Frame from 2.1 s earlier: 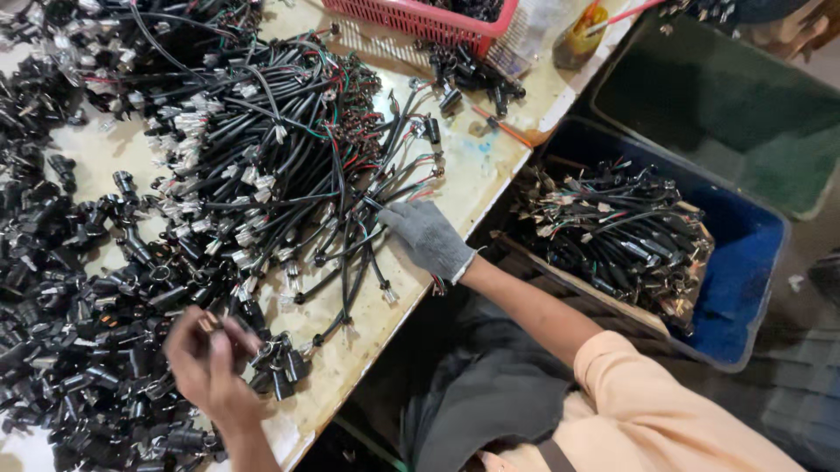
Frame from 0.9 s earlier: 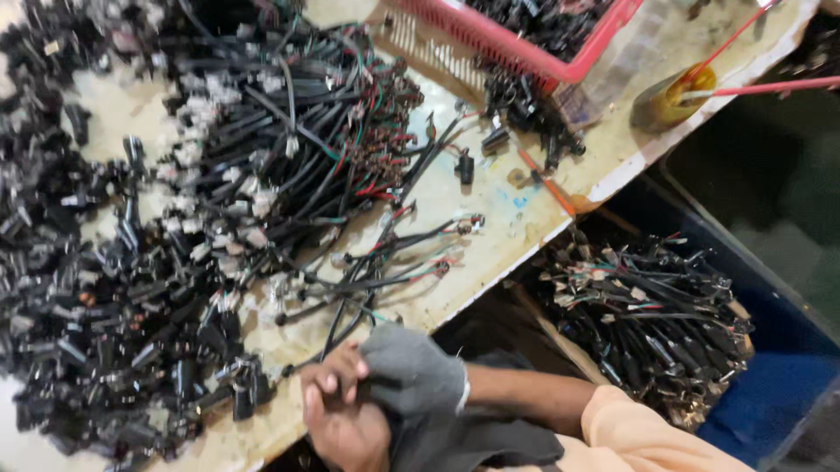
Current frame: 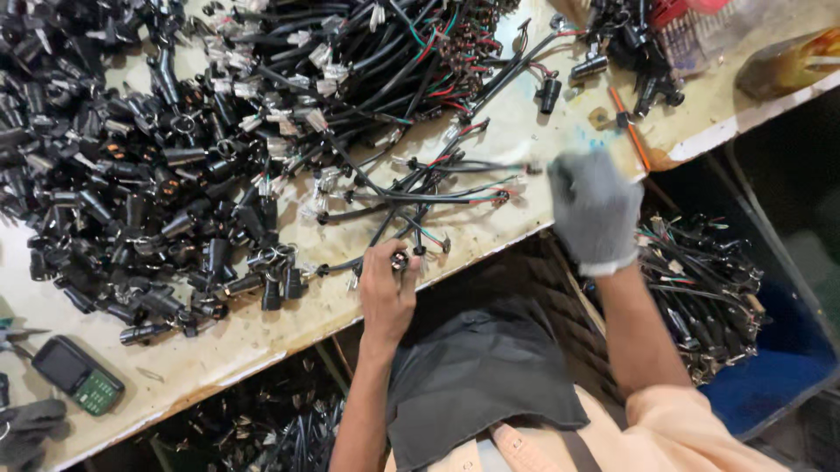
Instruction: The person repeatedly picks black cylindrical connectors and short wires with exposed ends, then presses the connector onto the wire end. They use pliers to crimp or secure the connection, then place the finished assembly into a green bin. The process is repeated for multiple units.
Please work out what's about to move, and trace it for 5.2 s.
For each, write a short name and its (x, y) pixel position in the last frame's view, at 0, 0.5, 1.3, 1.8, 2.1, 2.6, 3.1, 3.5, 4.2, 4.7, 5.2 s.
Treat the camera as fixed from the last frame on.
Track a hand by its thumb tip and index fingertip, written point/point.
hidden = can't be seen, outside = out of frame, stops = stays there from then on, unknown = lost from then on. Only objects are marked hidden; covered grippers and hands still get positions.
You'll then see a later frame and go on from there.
teal-handled pliers: (10, 336) (10, 336) (10, 336) (10, 336) (10, 336) (10, 336) outside (153, 247) (473, 185) (595, 178) (479, 217)
black cylindrical connector: (398, 262) (392, 287) (445, 288) (441, 286) (420, 270) hidden hidden hidden hidden hidden hidden
short black wire: (427, 198) (430, 202) (437, 243) (428, 213) (369, 213) hidden hidden hidden hidden hidden hidden
left hand: (416, 258)/(400, 240) (401, 288)/(399, 263) (460, 290)/(447, 268) (461, 284)/(445, 260) (444, 293)/(437, 255) (401, 328)/(394, 309) outside (228, 245)/(228, 242) (246, 241)/(232, 241) (275, 291)/(257, 286) (285, 310)/(264, 297)
right hand: (537, 175)/(545, 174) (515, 216)/(516, 207) (470, 279)/(466, 270) (471, 249)/(467, 248) (432, 209)/(436, 200) (412, 176)/(411, 172) (416, 182)/(416, 179) (381, 227)/(381, 189) (483, 183)/(494, 171) (551, 169)/(560, 170) (491, 216)/(488, 200)

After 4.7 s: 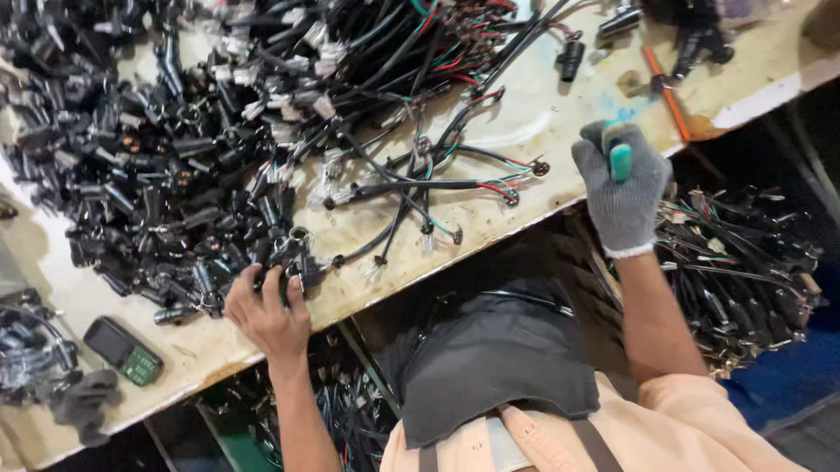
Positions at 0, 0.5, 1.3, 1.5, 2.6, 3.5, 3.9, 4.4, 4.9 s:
teal-handled pliers: (618, 155) (480, 203) (492, 287) (458, 336) (564, 263) (494, 233) (453, 259) (434, 260) (476, 229)
black cylindrical connector: (278, 286) (291, 292) (421, 305) (420, 313) (445, 337) (488, 339) hidden hidden hidden
black cylindrical connector: (308, 269) (308, 269) (308, 269) (308, 269) (308, 269) (308, 269) (308, 269) (327, 237) (352, 276)
short black wire: (413, 186) (408, 184) (393, 222) (371, 252) (371, 291) (408, 311) hidden hidden hidden
short black wire: hidden hidden (383, 193) (383, 193) (383, 193) (383, 193) (405, 170) (405, 174) (427, 170)
left hand: (291, 275)/(273, 270) (302, 293)/(281, 280) (417, 308)/(429, 285) (433, 310)/(442, 290) (442, 338)/(450, 301) (495, 352)/(470, 284) (350, 294)/(320, 288) (338, 259)/(323, 244) (356, 286)/(360, 256)
right hand: (568, 146)/(578, 147) (506, 196)/(503, 179) (454, 296)/(454, 280) (443, 319)/(424, 302) (487, 282)/(484, 291) (485, 259)/(484, 264) (460, 244)/(457, 230) (469, 250)/(449, 229) (468, 249)/(466, 235)

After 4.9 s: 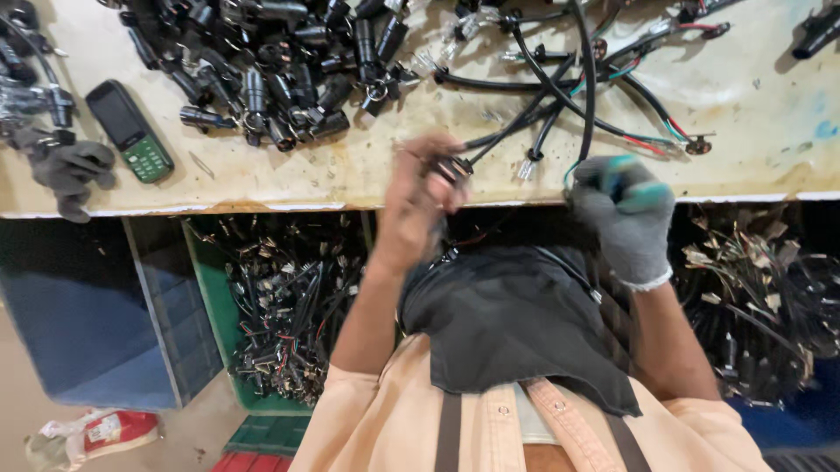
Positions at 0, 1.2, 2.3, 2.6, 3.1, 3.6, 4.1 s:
teal-handled pliers: (622, 184) (678, 238) (610, 167) (602, 172) (601, 172) (607, 131) (729, 166)
black cylindrical connector: (448, 170) (509, 260) hidden hidden hidden hidden hidden
black cylindrical connector: hidden hidden hidden (362, 107) (373, 140) (444, 223) (502, 216)
short black wire: (588, 85) (565, 160) hidden hidden hidden hidden hidden
short black wire: (571, 105) (571, 105) (571, 105) (515, 138) (643, 128) (637, 166) (630, 205)
left hand: (446, 184)/(457, 152) (506, 255)/(518, 246) (381, 108)/(375, 73) (379, 122)/(380, 90) (387, 160)/(368, 119) (451, 232)/(458, 219) (515, 229)/(510, 191)
right hand: (565, 198)/(573, 182) (587, 229)/(579, 231) (608, 158)/(621, 123) (602, 164)/(609, 134) (562, 173)/(576, 151) (594, 128)/(620, 101) (685, 161)/(705, 140)

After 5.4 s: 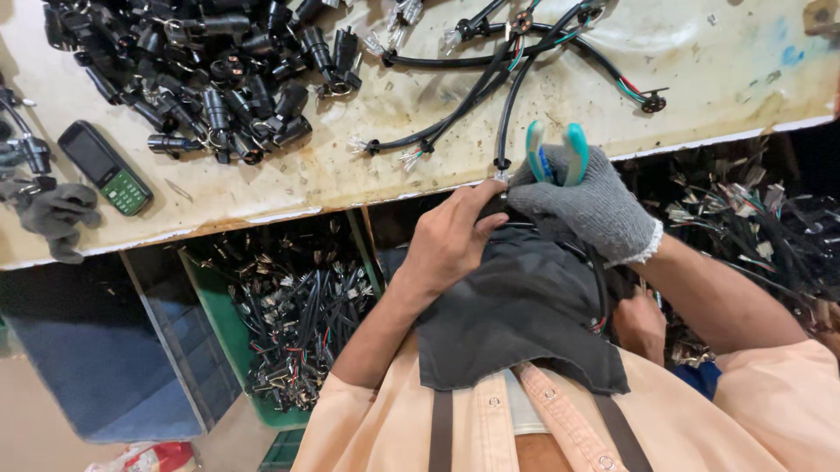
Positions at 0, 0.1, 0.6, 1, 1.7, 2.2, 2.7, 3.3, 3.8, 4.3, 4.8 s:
teal-handled pliers: (555, 157) (555, 176) (552, 180) (545, 167) (517, 196) (543, 137) (545, 153) (528, 251) (651, 184) (559, 47) (534, 154)
black cylindrical connector: hidden hidden hidden hidden hidden hidden (341, 147) (479, 210) (483, 230) hidden hidden
short black wire: (593, 269) (595, 277) (603, 283) (600, 281) (532, 240) hidden hidden hidden hidden hidden hidden
short black wire: (433, 128) (433, 128) (433, 128) (433, 128) (433, 128) (452, 152) (473, 106) (431, 147) (417, 180) (527, 257) hidden
short black wire: (446, 62) (446, 62) (446, 62) (446, 62) (446, 62) (446, 62) (446, 62) (446, 62) (446, 62) (460, 58) (460, 102)
left hand: (502, 216)/(496, 183) (497, 213)/(493, 184) (496, 220)/(498, 192) (500, 223)/(498, 192) (476, 258)/(477, 241) (372, 80)/(340, 53) (334, 145)/(348, 136) (485, 211)/(496, 190) (493, 234)/(495, 206) (474, 251)/(469, 218) (344, 30)/(310, 27)
right hand: (516, 201)/(516, 192) (516, 208)/(525, 194) (518, 215)/(522, 201) (516, 213)/(517, 199) (524, 195)/(515, 174) (556, 122)/(550, 88) (561, 152)/(561, 135) (520, 228)/(511, 215) (583, 195)/(589, 190) (577, 33)/(584, 15) (561, 153)/(558, 136)

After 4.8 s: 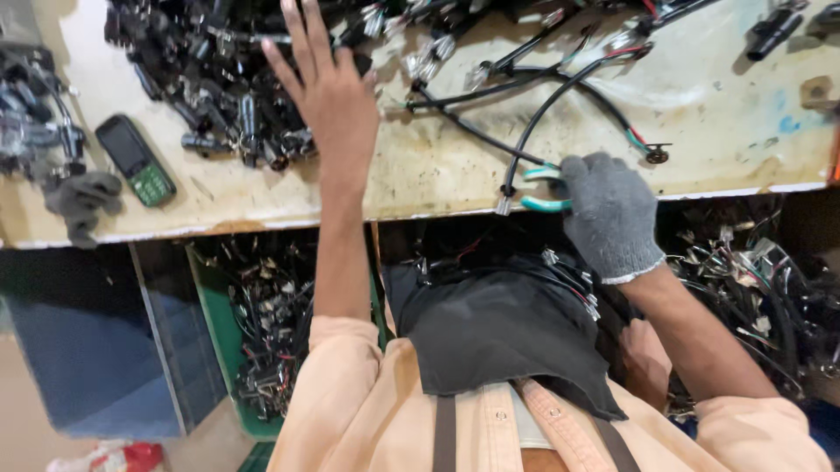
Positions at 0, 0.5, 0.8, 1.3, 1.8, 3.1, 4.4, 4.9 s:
teal-handled pliers: (545, 189) (574, 214) (543, 228) (652, 198) (596, 149) (540, 181) (644, 208) (648, 214)
black cylindrical connector: hidden (485, 223) (486, 241) (481, 255) (487, 251) hidden hidden hidden
black cylindrical connector: hidden hidden hidden hidden hidden (305, 68) (464, 235) (471, 252)
short black wire: (479, 134) (464, 147) (442, 165) (432, 177) (442, 181) hidden hidden hidden
short black wire: (488, 92) (488, 92) (488, 92) (488, 92) (488, 92) (446, 131) (405, 168) (418, 187)
left hand: (378, 58)/(347, 52) (489, 231)/(498, 207) (502, 249)/(502, 223) (499, 264)/(504, 234) (501, 263)/(498, 233) (339, 87)/(307, 63) (482, 236)/(482, 217) (483, 253)/(481, 230)
right hand: (570, 191)/(569, 175) (544, 217)/(540, 205) (511, 242)/(509, 218) (584, 212)/(570, 218) (550, 181)/(551, 188) (561, 168)/(560, 151) (546, 189)/(550, 197) (596, 207)/(588, 228)

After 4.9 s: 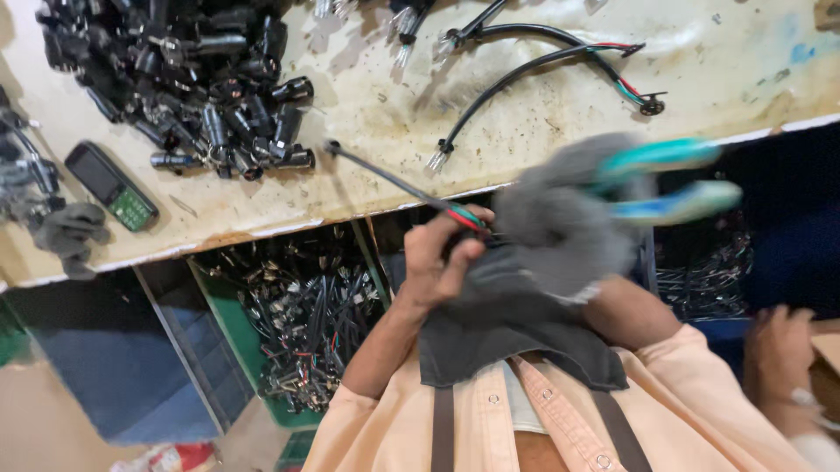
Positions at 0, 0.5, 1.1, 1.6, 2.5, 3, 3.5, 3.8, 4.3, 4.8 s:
teal-handled pliers: (643, 184) (582, 77) (550, 130) (552, 189) (632, 106) (569, 141) (561, 208) (678, 216) (742, 149) (732, 117)
black cylindrical connector: hidden hidden (280, 93) (486, 216) hidden hidden hidden hidden hidden hidden
black cylindrical connector: hidden hidden hidden (310, 130) (310, 130) (375, 166) (501, 225) (499, 239) (510, 235) (509, 248)
short black wire: (396, 181) (521, 244) hidden hidden hidden hidden hidden hidden hidden hidden
short black wire: (518, 75) (518, 75) (462, 102) (425, 149) (524, 247) hidden hidden hidden hidden hidden
short black wire: (562, 35) (562, 35) (562, 35) (562, 35) (559, 38) (530, 52) (440, 151) (437, 180) (483, 165) (471, 201)
left hand: (476, 236)/(472, 212) (478, 257)/(479, 213) (316, 94)/(293, 62) (501, 218)/(500, 189) (446, 234)/(450, 212) (364, 169)/(369, 132) (516, 226)/(518, 199) (515, 240)/(514, 212) (537, 255)/(525, 179) (534, 263)/(505, 171)
right hand: (586, 182)/(581, 205) (601, 71)/(604, 47) (556, 130)/(568, 107) (509, 211)/(515, 191) (642, 100)/(658, 93) (577, 136)/(590, 115) (531, 209)/(540, 202) (614, 205)/(613, 232) (649, 177)/(656, 178) (653, 178)/(650, 174)

